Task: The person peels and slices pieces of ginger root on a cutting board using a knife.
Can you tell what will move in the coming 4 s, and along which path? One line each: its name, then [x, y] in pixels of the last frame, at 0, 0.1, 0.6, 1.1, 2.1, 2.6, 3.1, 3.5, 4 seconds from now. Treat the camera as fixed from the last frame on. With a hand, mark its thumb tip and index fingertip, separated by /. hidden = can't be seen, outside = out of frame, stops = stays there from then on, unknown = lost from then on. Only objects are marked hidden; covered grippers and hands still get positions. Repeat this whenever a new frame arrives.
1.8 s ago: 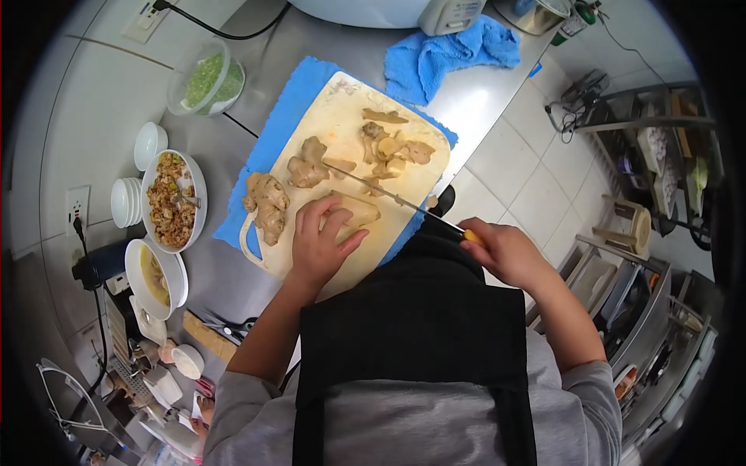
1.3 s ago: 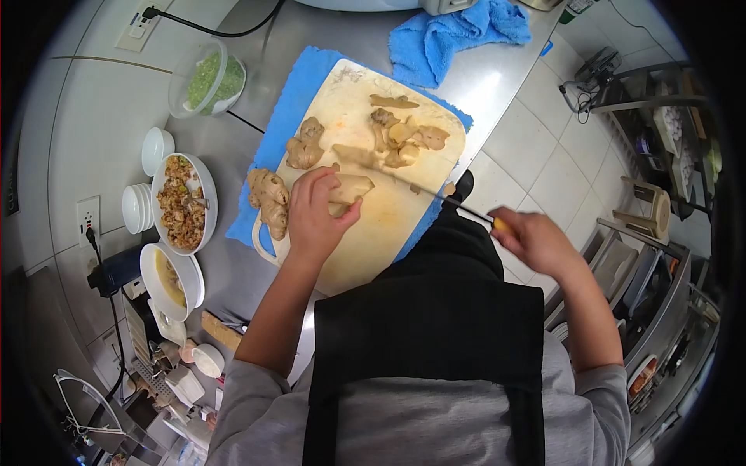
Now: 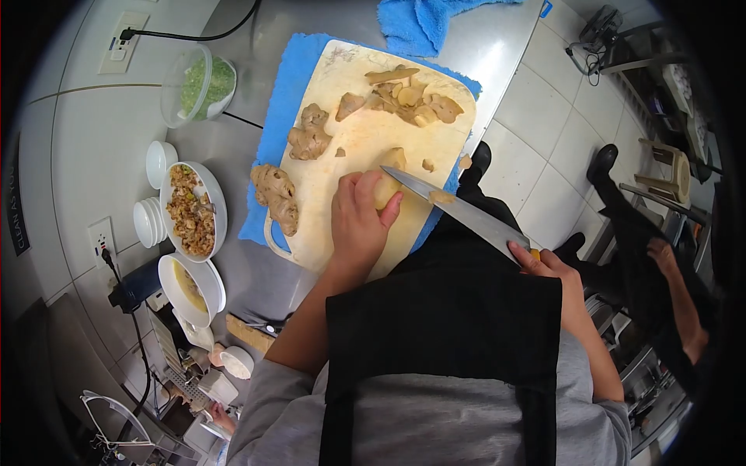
long knife with yellow handle: [480, 223] [480, 227] [481, 228] [478, 222] [454, 181] [480, 197] [478, 188] [454, 167] [450, 194]
smooth oblong ginger piece: [388, 177] [389, 181] [391, 182] [391, 181] [394, 186] [397, 189] [400, 186] [400, 190] [379, 193]
left hand: [396, 196]/[376, 171] [396, 199]/[376, 177] [398, 201]/[377, 178] [398, 202]/[376, 177] [403, 204]/[380, 178] [405, 206]/[386, 174] [403, 208]/[391, 175] [397, 210]/[395, 181] [382, 210]/[381, 192]
right hand: [520, 275]/[511, 243] [523, 281]/[510, 249] [527, 288]/[515, 251] [524, 277]/[511, 243] [511, 225]/[493, 195] [537, 242]/[519, 211] [536, 218]/[515, 199] [512, 203]/[490, 182] [513, 242]/[495, 211]

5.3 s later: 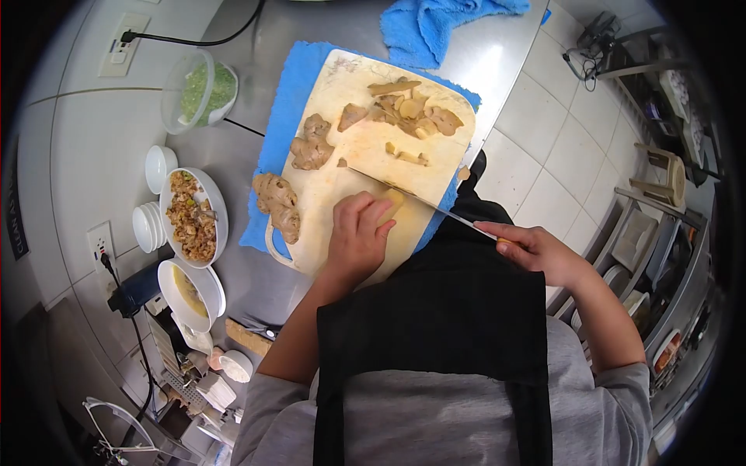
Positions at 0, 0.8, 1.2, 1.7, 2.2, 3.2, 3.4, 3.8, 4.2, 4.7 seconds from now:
long knife with yellow handle: [443, 212] [446, 185] [471, 171] [522, 172] [567, 142] [526, 191] [519, 202] [501, 201] [504, 243] [532, 230]
smooth oblong ginger piece: [387, 204] [353, 215] [347, 219] [347, 219] [347, 219] [349, 213] [353, 217] [344, 260] [347, 270] [393, 276]
left hand: [390, 222]/[388, 198] [362, 248]/[356, 232] [455, 226]/[440, 191] [442, 154]/[401, 121] [464, 193]/[463, 176] [367, 216]/[328, 210] [377, 213]/[332, 214] [302, 275]/[322, 229] [300, 284]/[338, 237] [339, 300]/[367, 235]
right hand: [497, 247]/[479, 226] [502, 233]/[490, 208] [537, 211]/[516, 176] [574, 200]/[555, 180] [608, 187]/[599, 162] [569, 230]/[558, 201] [555, 241]/[542, 208] [553, 242]/[546, 209] [563, 265]/[556, 244] [581, 250]/[581, 223]

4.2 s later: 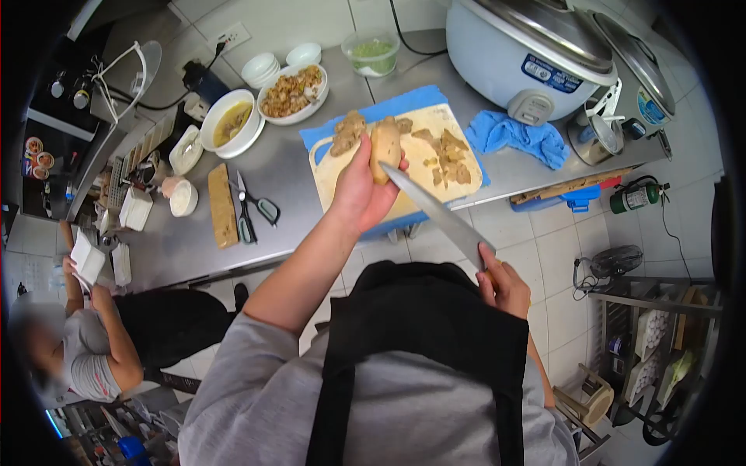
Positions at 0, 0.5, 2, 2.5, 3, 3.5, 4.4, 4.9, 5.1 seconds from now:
long knife with yellow handle: [452, 226] [473, 219] [446, 226] [452, 235] [449, 235] [441, 224] [430, 199] [438, 211] [433, 202]
smooth oblong ginger piece: [385, 149] [409, 155] [398, 180] [398, 184] stops
left hand: [362, 134]/[394, 138] [385, 138]/[413, 136] [401, 189]/[392, 169] [402, 194]/[390, 177] stops
right hand: [478, 277]/[481, 249] [496, 267]/[504, 237] [465, 261]/[464, 241] [464, 269]/[466, 247] [458, 269]/[462, 247] [454, 258]/[456, 237] [444, 225]/[442, 211] [453, 242]/[452, 226] [449, 233]/[447, 220]

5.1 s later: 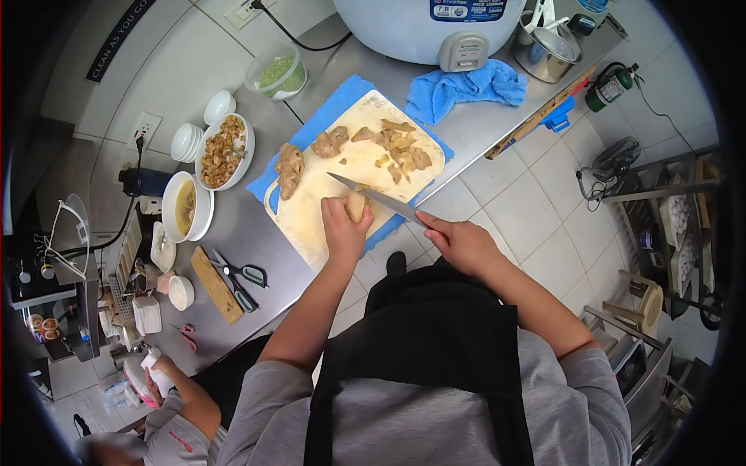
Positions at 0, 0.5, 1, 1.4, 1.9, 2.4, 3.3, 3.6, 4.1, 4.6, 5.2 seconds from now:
long knife with yellow handle: [399, 206] [408, 209] [424, 213] [426, 219] [394, 199] [413, 214] [414, 218] [424, 228] [392, 209] [406, 216] [412, 217]
right hand: [427, 232]/[422, 216] [439, 235]/[430, 217] [452, 240]/[443, 219] [457, 248]/[448, 223] [428, 216]/[419, 207] [445, 244]/[436, 228] [442, 247]/[434, 222] [450, 260]/[443, 233] [416, 231]/[408, 210] [429, 237]/[420, 221] [427, 222]/[415, 221]

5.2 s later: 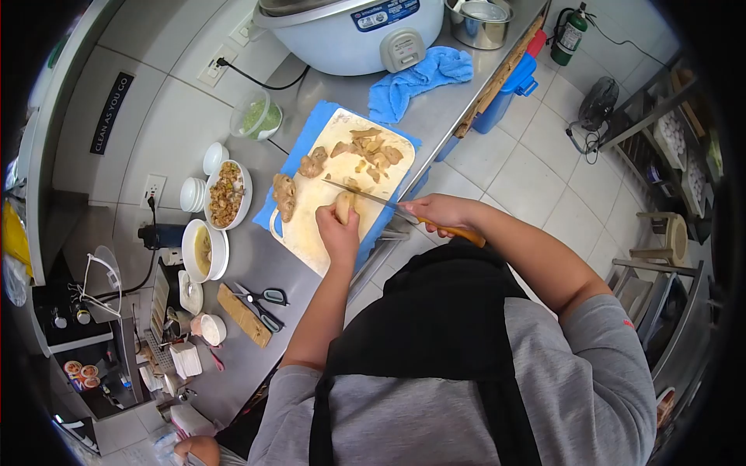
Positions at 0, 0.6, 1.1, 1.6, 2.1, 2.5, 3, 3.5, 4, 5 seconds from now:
long knife with yellow handle: [395, 206] [401, 184] [395, 192] [383, 187] [399, 189] [399, 203] [415, 208] [414, 205] [378, 186] [387, 206]
smooth oblong ginger piece: [345, 205] [304, 223] [287, 238] [287, 245] stops
small knobby ginger root: [312, 162] [312, 162] [312, 162] [313, 160] [356, 185] [358, 189] [363, 192] [366, 195] [355, 192] [353, 206]
left hand: [349, 209]/[338, 208] [290, 220]/[306, 213] [300, 231]/[295, 231] [320, 181]/[311, 165] [355, 203]/[346, 185] [362, 202]/[348, 190] [370, 206]/[362, 190] [374, 205]/[366, 190] [362, 200]/[355, 187] [360, 212]/[353, 204]
right hand: [407, 206]/[400, 211] [428, 195]/[421, 190] [433, 219]/[418, 195] [413, 207]/[408, 193] [421, 216]/[415, 196] [434, 231]/[423, 210] [457, 240]/[445, 214] [454, 232]/[443, 210] [411, 200]/[407, 192] [425, 229]/[414, 207]

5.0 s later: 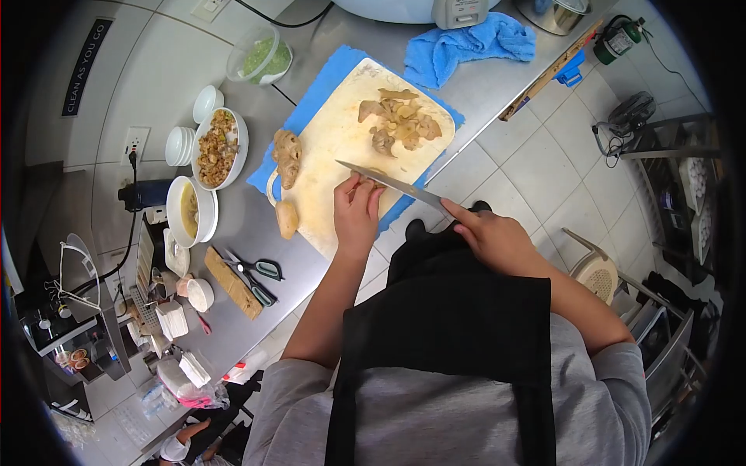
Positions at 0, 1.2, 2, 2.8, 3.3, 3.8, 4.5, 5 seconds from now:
long knife with yellow handle: [416, 193] [400, 183] [411, 196] [401, 185] [422, 203] [398, 185] [421, 207] [396, 187]
right hand: [457, 230]/[448, 201] [440, 213]/[427, 187] [452, 233]/[439, 202] [435, 213]/[423, 192] [460, 241]/[449, 209] [434, 211]/[419, 188] [459, 244]/[447, 214] [430, 214]/[415, 192]

